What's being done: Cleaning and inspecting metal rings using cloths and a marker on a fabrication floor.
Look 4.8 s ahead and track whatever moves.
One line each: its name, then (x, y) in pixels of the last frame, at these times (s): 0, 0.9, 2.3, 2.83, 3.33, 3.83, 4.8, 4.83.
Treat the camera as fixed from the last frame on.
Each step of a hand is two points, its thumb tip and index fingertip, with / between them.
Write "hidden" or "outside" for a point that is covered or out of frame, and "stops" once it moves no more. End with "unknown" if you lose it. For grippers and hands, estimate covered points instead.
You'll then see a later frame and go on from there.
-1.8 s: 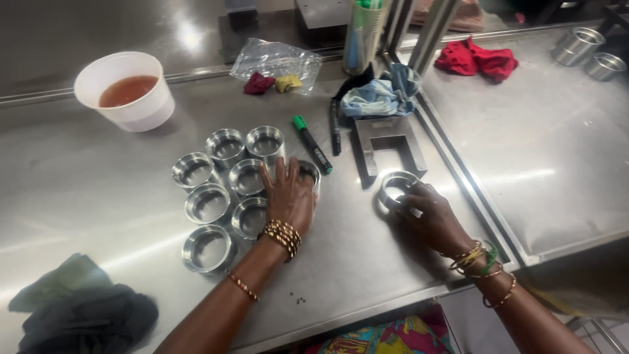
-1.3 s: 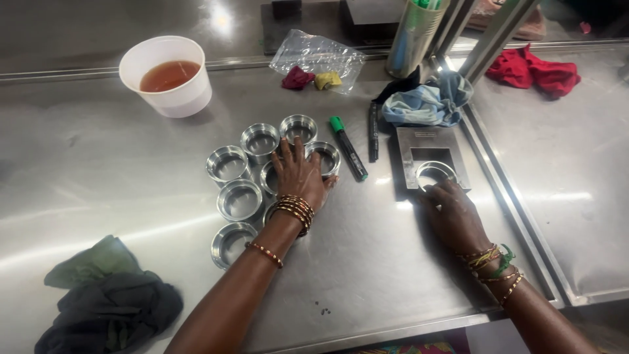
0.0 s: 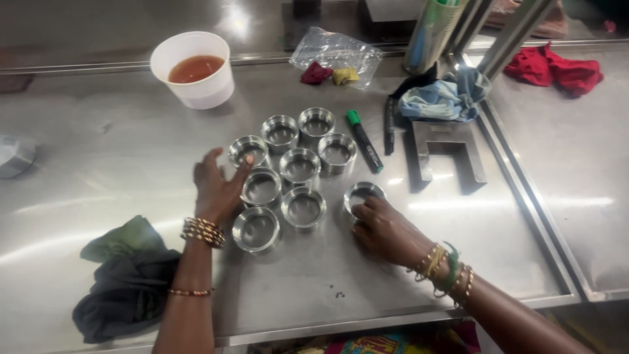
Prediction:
shiny steel ring: (364, 200) (346, 193) stops
shiny steel ring: hidden hidden hidden outside outside outside (441, 155) (442, 155)
left hand: (254, 162)/(219, 148) (233, 167)/(219, 157) (246, 163)/(225, 150) (240, 178)/(236, 161) unknown
right hand: (356, 229)/(357, 219) (329, 115)/(330, 103) (294, 112)/(302, 118) (486, 129)/(476, 124) outside (616, 202)/(621, 194) (424, 177)/(426, 172) (425, 176)/(425, 169)

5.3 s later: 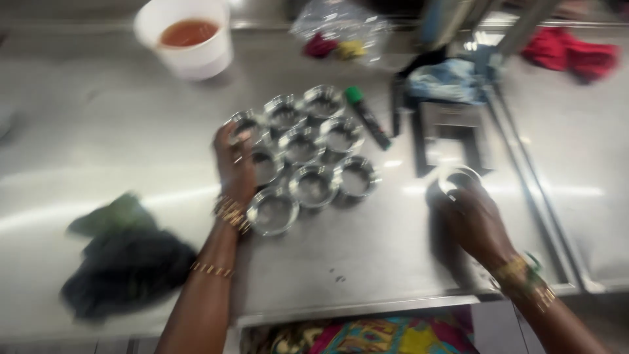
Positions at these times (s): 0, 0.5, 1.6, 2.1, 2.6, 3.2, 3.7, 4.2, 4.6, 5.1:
shiny steel ring: (458, 184) (296, 256) hidden hidden hidden (281, 258) stops
shiny steel ring: outside outside outside outside outside (501, 165) (463, 144) (430, 212) (320, 228) (324, 231)
left hand: (246, 141)/(234, 124) (253, 130)/(240, 116) unknown
right hand: (442, 202)/(441, 198) (308, 286)/(297, 276) outside outside outside (465, 212)/(464, 208) (445, 174)/(442, 177) (423, 234)/(422, 232) (318, 260)/(318, 252) (539, 185)/(565, 170)

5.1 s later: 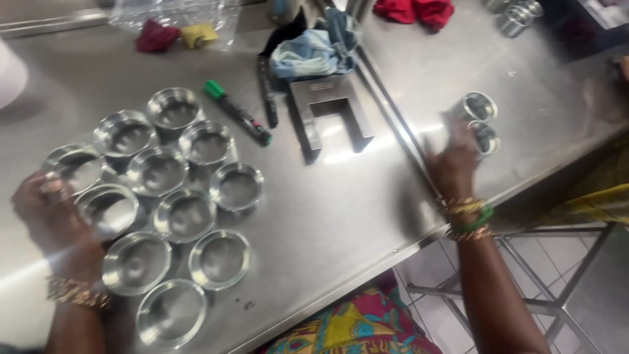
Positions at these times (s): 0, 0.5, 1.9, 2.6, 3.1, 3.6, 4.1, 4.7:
shiny steel ring: (481, 139) (421, 156) (333, 194) (280, 236) stops
shiny steel ring: (477, 108) (477, 108) (477, 108) (477, 108) (464, 118) (347, 155) (344, 132) (344, 142)
green marker with black barrel: (238, 113) (238, 113) (238, 113) (238, 113) (238, 113) (238, 113) (238, 113) (253, 122)
green marker cap: (214, 90) (214, 90) (214, 90) (214, 90) (214, 90) (214, 90) (214, 90) (225, 100)
left hand: (62, 186)/(51, 182) (66, 182)/(59, 176) (83, 171)/(54, 160) (78, 181)/(56, 171) (78, 195)/(51, 177) (70, 192)/(48, 182) (39, 182)/(14, 174) (131, 244)/(48, 194)
right hand: (423, 141)/(439, 122) (419, 175)/(417, 172) (333, 212)/(333, 210) (448, 113)/(463, 93) (444, 143)/(443, 140) (345, 178)/(342, 173) (334, 153)/(340, 137) (263, 152)/(267, 143)

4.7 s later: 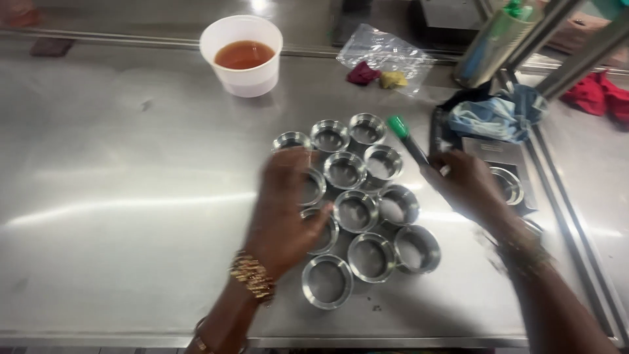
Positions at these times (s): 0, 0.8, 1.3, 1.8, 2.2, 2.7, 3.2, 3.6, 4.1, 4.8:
green marker with black barrel: (415, 149) (428, 209) (334, 204) (348, 215) (374, 190) (398, 194) (414, 165) (402, 272) (368, 300) (412, 283)
green marker cap: (398, 127) (261, 158) (253, 151) (254, 153) stops
left hand: (330, 202)/(309, 150) (285, 157)/(285, 152) (269, 135)/(258, 138) (272, 136)/(260, 138) (277, 138)/(265, 139) (274, 138)/(262, 139) (278, 141)/(264, 140) stops
right hand: (421, 175)/(424, 170) (405, 201)/(394, 187) (314, 202)/(311, 178) (332, 213)/(327, 190) (359, 191)/(355, 164) (378, 186)/(372, 164) (395, 167)/(391, 147) (375, 261)/(374, 234) (351, 303)/(342, 274) (389, 277)/(387, 252)

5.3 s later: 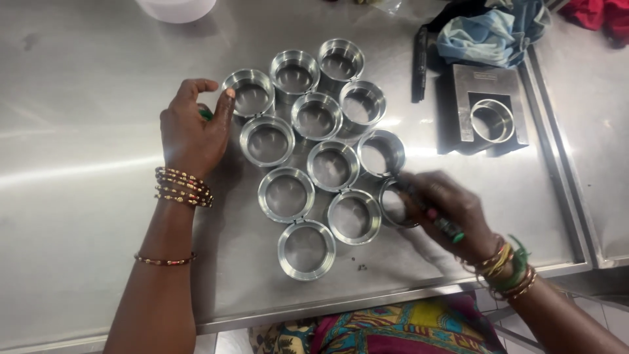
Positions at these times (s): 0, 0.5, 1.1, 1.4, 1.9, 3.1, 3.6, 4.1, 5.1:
green marker with black barrel: (432, 213) (453, 236) (547, 188) (526, 202) (360, 143) (342, 4) stops
black marker: (420, 64) (420, 64) (420, 64) (420, 64) (420, 64) (436, 49) (345, 90) (276, 66) (375, 112)
green marker cap: (205, 113) (202, 114) (198, 117) (208, 122) hidden outside stops
left hand: (232, 90)/(212, 88) (230, 93)/(210, 91) (225, 96)/(208, 96) (184, 84)/(224, 84) (252, 142)/(310, 97) (262, 98)/(210, 51) (334, 152)/(322, 117) (230, 101)/(219, 127) (209, 98)/(197, 123)
right hand: (408, 206)/(407, 183) (428, 224)/(428, 196) (519, 176)/(527, 152) (493, 187)/(498, 163) (319, 147)/(313, 131) (425, 64)/(439, 63) (318, 112)/(319, 115) (265, 75)/(259, 52) (348, 127)/(336, 102)

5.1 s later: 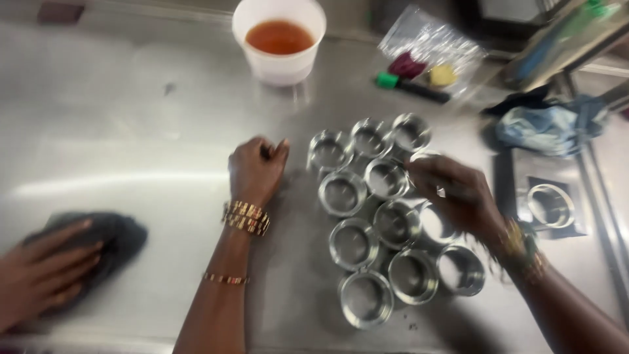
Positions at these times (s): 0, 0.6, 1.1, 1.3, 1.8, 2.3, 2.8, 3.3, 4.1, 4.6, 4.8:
black marker: (442, 184) (425, 225) (477, 232) (510, 277) outside (495, 326) (590, 308) (609, 209) (593, 203) (582, 226) (460, 202)
left hand: (288, 145)/(273, 164) (284, 142)/(268, 159) (284, 142)/(268, 158) (282, 146)/(264, 159) (280, 130)/(262, 145) (270, 132)/(257, 141) (226, 140)/(218, 144) (232, 139)/(221, 148) (264, 131)/(251, 151) (270, 162)/(278, 152) (305, 158)/(336, 174)
right hand: (411, 191)/(404, 167) (406, 230)/(394, 204) (453, 231)/(444, 208) (469, 274)/(461, 252) outside (466, 327)/(458, 306) (532, 286)/(538, 265) (567, 197)/(574, 179) (552, 198)/(558, 176) (515, 209)/(513, 190) (414, 188)/(409, 178)

